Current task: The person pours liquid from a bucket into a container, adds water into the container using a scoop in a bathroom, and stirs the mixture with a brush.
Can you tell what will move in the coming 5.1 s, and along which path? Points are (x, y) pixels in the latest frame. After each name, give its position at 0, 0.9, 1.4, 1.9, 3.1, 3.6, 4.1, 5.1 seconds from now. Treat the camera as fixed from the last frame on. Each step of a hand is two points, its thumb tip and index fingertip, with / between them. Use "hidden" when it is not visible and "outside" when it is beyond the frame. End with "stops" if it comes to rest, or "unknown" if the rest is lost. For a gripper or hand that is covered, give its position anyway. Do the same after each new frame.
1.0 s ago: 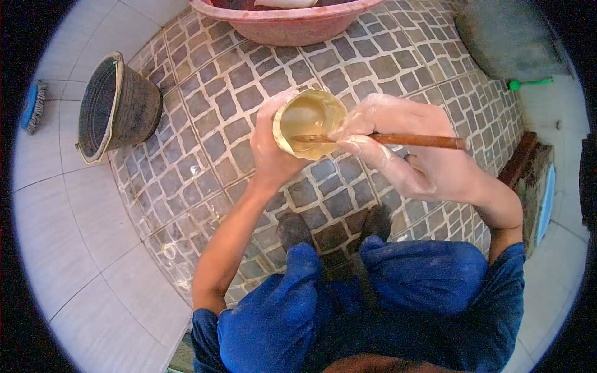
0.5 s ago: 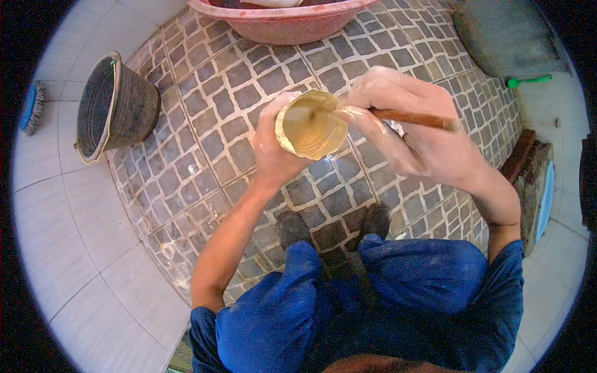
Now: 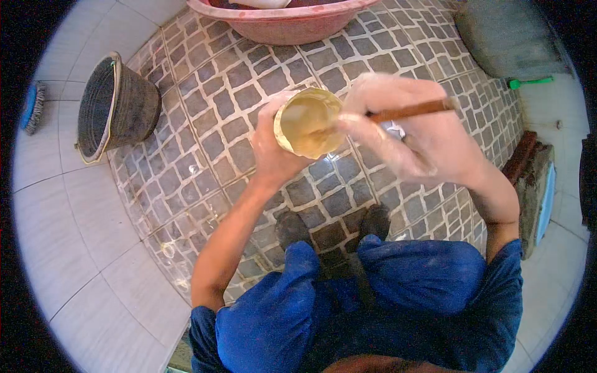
yellow paint-coated plastic cup: (310, 123) (312, 123) (308, 121) (307, 119) (297, 100) hidden hidden hidden
wooden-handled paintbrush: (382, 117) (381, 107) (381, 109) (373, 94) outside hidden hidden hidden
left hand: (331, 140)/(291, 96) (333, 137)/(292, 94) (331, 135)/(290, 92) (329, 136)/(288, 93) (342, 119)/(255, 37) unknown
right hand: (349, 126)/(349, 116) (346, 122)/(343, 109) (344, 128)/(340, 113) (338, 111)/(340, 107) outside unknown

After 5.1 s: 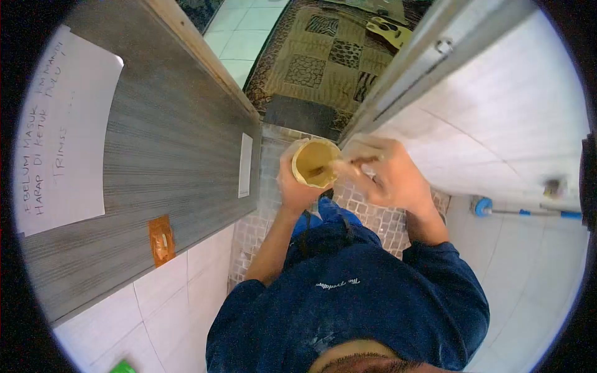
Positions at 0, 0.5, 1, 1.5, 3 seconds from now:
yellow paint-coated plastic cup: (316, 163) (282, 97) (252, 30) outside outside
wooden-handled paintbrush: (349, 164) (302, 60) outside outside outside
left hand: (339, 171)/(302, 141) (306, 106)/(268, 87) (272, 32)/(243, 22) outside outside
right hand: (343, 170)/(346, 166) (290, 63)/(293, 63) outside outside outside

